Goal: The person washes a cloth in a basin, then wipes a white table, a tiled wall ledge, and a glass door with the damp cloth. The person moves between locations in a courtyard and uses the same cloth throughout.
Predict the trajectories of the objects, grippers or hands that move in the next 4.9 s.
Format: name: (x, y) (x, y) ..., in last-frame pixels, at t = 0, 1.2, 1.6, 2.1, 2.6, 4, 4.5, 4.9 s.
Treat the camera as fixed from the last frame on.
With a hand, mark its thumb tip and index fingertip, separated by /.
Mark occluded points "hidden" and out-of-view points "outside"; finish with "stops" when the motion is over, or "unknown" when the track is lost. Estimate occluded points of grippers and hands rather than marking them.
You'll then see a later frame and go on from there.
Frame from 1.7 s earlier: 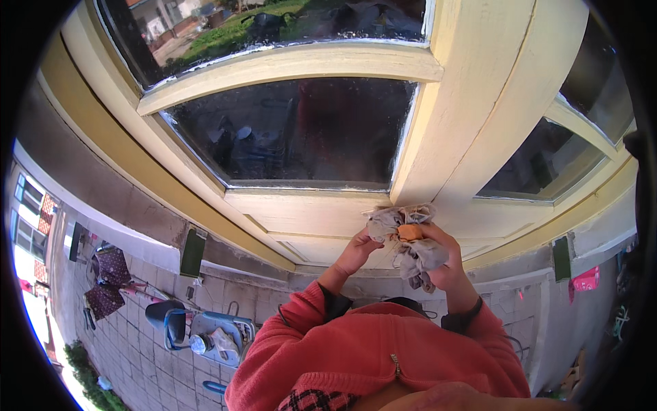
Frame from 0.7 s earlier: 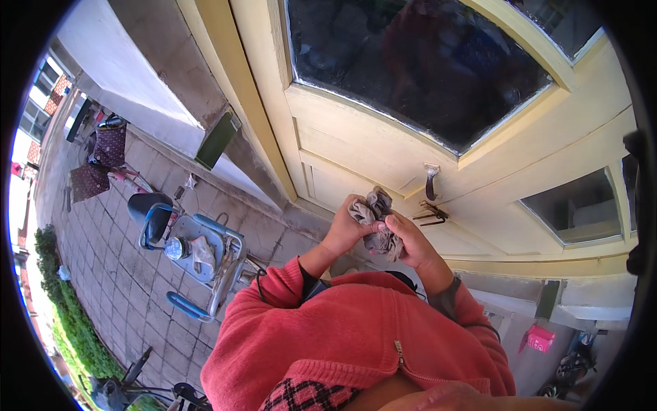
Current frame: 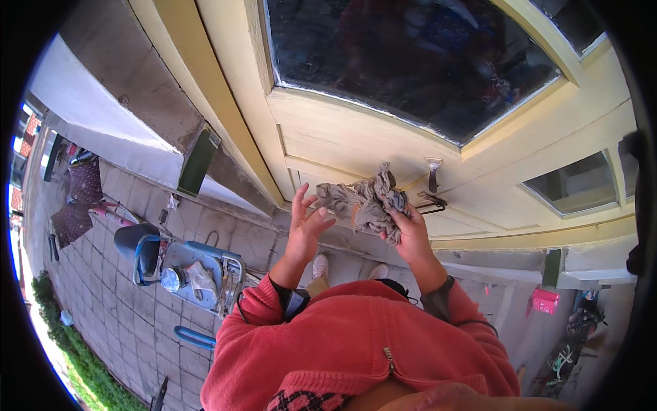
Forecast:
crumpled gray cloth with orange patch: (368, 202) (316, 72) (345, 95) (310, 43) (490, 63) (303, 86) (305, 55) (359, 6)
left hand: (329, 211)/(318, 190) (341, 85)/(297, 57) (371, 119)/(354, 86) (330, 40)/(279, 24) (493, 98)/(516, 68) (320, 94)/(292, 70) (321, 56)/(283, 42) (391, 19)/outside
right hand: (388, 211)/(383, 203) (436, 208)/(441, 194) (422, 190)/(429, 177) (418, 185)/(421, 176) (416, 185)/(421, 175) (423, 188)/(427, 178) (419, 187)/(425, 178) (415, 186)/(422, 177)

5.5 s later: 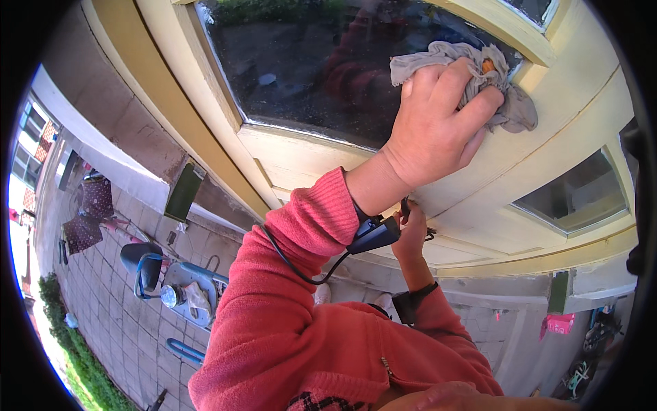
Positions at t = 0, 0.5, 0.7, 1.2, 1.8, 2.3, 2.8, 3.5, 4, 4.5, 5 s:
crumpled gray cloth with orange patch: (470, 82) (291, 116) (276, 120) (277, 125) (279, 127) (278, 126) (275, 131) (263, 143) (441, 173) (473, 160) (473, 151)
left hand: (472, 126)/(494, 103) (310, 133)/(295, 111) (293, 134)/(268, 112) (304, 140)/(277, 120) (304, 140)/(275, 121) (299, 143)/(267, 120) (277, 138)/(251, 117) (267, 135)/(244, 118) (448, 171)/(419, 131) (484, 159)/(457, 112) (481, 142)/(467, 114)
right hand: (396, 214)/(403, 202) (396, 214)/(404, 203) (398, 215)/(406, 205) (408, 220)/(414, 211) (407, 219)/(412, 213) (405, 221)/(413, 214) (397, 221)/(405, 213) (387, 226)/(394, 204) (472, 260)/(470, 249) (626, 269)/(633, 254) unknown

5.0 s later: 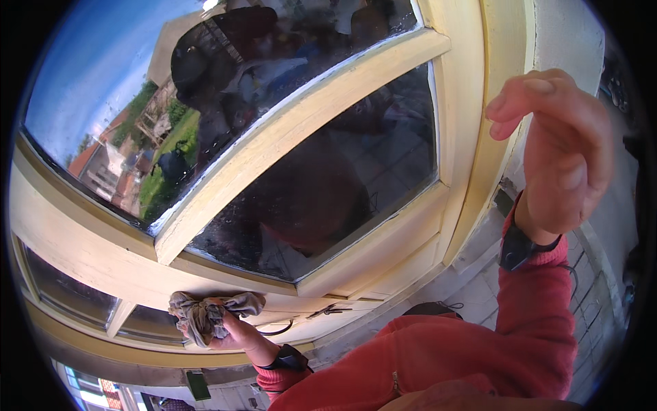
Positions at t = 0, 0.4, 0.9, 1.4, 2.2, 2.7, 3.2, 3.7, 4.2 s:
crumpled gray cloth with orange patch: (211, 313) (232, 323) (262, 257) (317, 262) (307, 234) (334, 254) (376, 319) (355, 334) (320, 270)
left hand: (209, 304)/(183, 313) (224, 316)/(195, 320) (275, 259)/(234, 260) (336, 265)/(313, 258) (330, 235)/(300, 229) (359, 261)/(338, 251) (380, 321)/(363, 312) (358, 334)/(341, 329) (341, 273)/(317, 266)
right hand: (564, 160)/(528, 78) (569, 142)/(564, 111) (597, 167)/(604, 146) (593, 162)/(598, 140) (588, 160)/(596, 140) (594, 133)/(594, 121) (589, 111)/(590, 102) (565, 127)/(561, 111) (572, 152)/(570, 138)

